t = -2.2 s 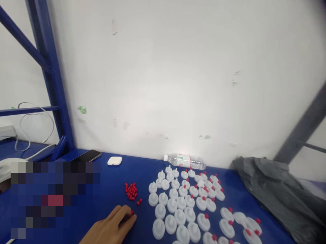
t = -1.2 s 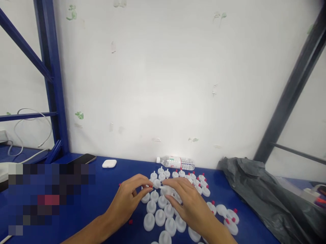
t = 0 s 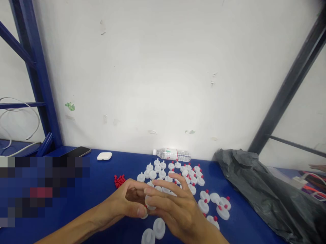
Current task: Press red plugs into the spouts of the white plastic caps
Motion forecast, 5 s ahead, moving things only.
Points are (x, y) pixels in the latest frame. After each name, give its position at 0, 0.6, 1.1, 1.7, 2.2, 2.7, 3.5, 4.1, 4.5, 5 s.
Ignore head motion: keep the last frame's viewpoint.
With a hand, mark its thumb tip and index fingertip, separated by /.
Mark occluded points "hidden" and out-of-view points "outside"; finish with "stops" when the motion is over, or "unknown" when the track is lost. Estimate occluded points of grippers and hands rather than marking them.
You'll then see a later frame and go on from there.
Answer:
white plastic spout cap: (151, 201) (159, 193) (214, 179) (212, 182) (210, 187) stops
small red plug: (150, 197) (161, 199) (216, 172) (215, 176) (213, 182) stops
white plastic spout cap: hidden hidden (173, 198) (173, 198) (173, 197) (172, 191) (157, 201) (157, 195) (156, 196) (147, 207)
small red plug: (125, 211) (125, 211) (125, 211) (125, 211) (133, 199) (141, 188) (149, 201) (149, 201) (149, 202) hidden
left hand: (149, 217)/(160, 207) (149, 188)/(155, 192) (137, 178)/(141, 179) (129, 207)/(118, 217) (128, 201)/(122, 211) (140, 189)/(141, 195) (147, 203)/(144, 212) (144, 204)/(143, 214) (150, 204)/(144, 216) (150, 223)/(153, 215)
right hand: (154, 204)/(148, 202) (159, 195)/(157, 194) (214, 174)/(215, 176) (191, 162)/(194, 169) (173, 195)/(178, 198) (174, 187)/(176, 191) (153, 204)/(152, 197) (156, 197)/(152, 195) (156, 200)/(151, 199) (157, 220)/(145, 214)

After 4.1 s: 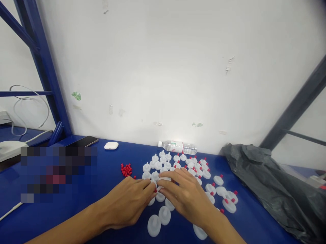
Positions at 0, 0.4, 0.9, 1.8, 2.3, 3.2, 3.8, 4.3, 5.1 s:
white plastic spout cap: (163, 184) (162, 186) (153, 196) (179, 177) stops
white plastic spout cap: hidden hidden hidden (171, 178) (171, 178) (166, 182) (163, 182) (158, 195) (170, 189)
small red plug: hidden hidden hidden hidden hidden (157, 183) (161, 190) (165, 187) (170, 184)
left hand: (150, 192)/(149, 202) (156, 193)/(150, 203) (156, 211)/(159, 203) (139, 167)/(141, 166) (135, 175)/(136, 176) (152, 183)/(157, 183) (161, 192)/(159, 171) (160, 213)/(162, 205) (134, 178)/(128, 188)
right hand: (162, 187)/(158, 184) (162, 189)/(157, 188) (164, 209)/(152, 202) (178, 171)/(177, 168) (174, 182)/(175, 182) (166, 184)/(162, 182) (166, 187)/(159, 186) (167, 195)/(155, 201) (168, 186)/(171, 189)

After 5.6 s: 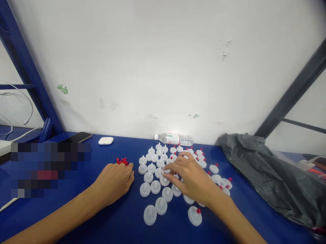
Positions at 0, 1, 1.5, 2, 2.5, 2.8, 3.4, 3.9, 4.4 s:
white plastic spout cap: (167, 195) (167, 179) (163, 180) (164, 180) (158, 184) (150, 192) (155, 184) (167, 189) (167, 194)
small red plug: hidden (155, 184) (156, 185) (156, 186) (155, 194) (151, 207) (156, 192) (166, 184) (168, 189)
left hand: (131, 170)/(128, 175) (148, 187)/(157, 182) (149, 188)/(157, 185) (150, 189)/(157, 185) (148, 195)/(155, 171) (143, 209)/(156, 183) (141, 181)/(153, 170) (130, 161)/(132, 161) (128, 165)/(126, 167)
right hand: (165, 175)/(165, 173) (163, 176)/(161, 175) (160, 182)/(159, 181) (160, 181)/(159, 180) (161, 188)/(155, 188) (160, 201)/(151, 201) (159, 188)/(154, 186) (164, 186)/(166, 186) (169, 180)/(171, 183)

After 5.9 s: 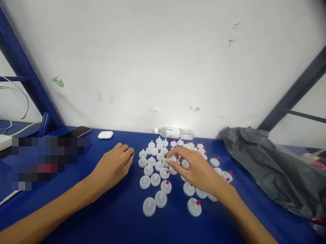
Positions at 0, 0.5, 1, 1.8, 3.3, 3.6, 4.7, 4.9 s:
white plastic spout cap: (172, 160) (170, 164) (170, 163) (169, 163) (156, 168) (149, 183) (186, 147) (187, 148)
small red plug: hidden hidden hidden (140, 154) (154, 180) hidden hidden hidden
left hand: (131, 155)/(131, 159) (128, 157)/(126, 159) (125, 157)/(127, 160) (139, 156)/(143, 153) (153, 182)/(155, 158) (153, 196)/(160, 167) (134, 153)/(140, 151) (131, 151)/(133, 147)
right hand: (170, 162)/(168, 160) (167, 166)/(165, 164) (167, 166)/(165, 164) (167, 165)/(164, 162) (164, 173)/(155, 176) (162, 185)/(153, 189) (187, 144)/(188, 144) (187, 145)/(187, 144)

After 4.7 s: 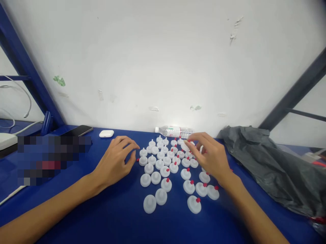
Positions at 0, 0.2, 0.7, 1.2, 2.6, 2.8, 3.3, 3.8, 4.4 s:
white plastic spout cap: hidden hidden (181, 147) (182, 149) (148, 155) (147, 155) (150, 154) (140, 160) (162, 140)
left hand: (134, 151)/(140, 150) (131, 149)/(133, 146) (130, 152)/(132, 154) (131, 150)/(137, 150) (140, 156)/(145, 155) (139, 157)/(144, 154) (140, 153)/(141, 141) (146, 167)/(151, 157) (134, 153)/(139, 152)
right hand: (187, 143)/(188, 142) (187, 143)/(187, 143) (185, 146)/(182, 146) (185, 147)/(182, 146) (151, 157)/(148, 160) (150, 157)/(145, 160) (151, 157)/(147, 160) (143, 173)/(143, 178) (160, 143)/(158, 134)

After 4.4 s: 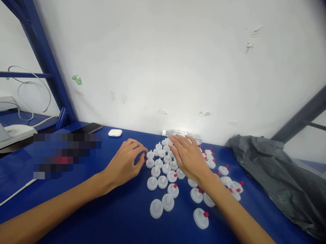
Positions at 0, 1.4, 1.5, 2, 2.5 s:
white plastic spout cap: hidden (174, 151) (174, 151) (173, 152) (162, 163)
small red plug: hidden hidden (148, 154) (152, 158) (155, 162)
left hand: (144, 154)/(149, 154) (146, 156)/(148, 156) (147, 155)/(149, 156) (150, 160)/(155, 160) (153, 164)/(158, 162)
right hand: (171, 146)/(168, 137) (174, 152)/(179, 158) (173, 158)/(180, 163) (176, 152)/(176, 153) (159, 164)/(159, 162)

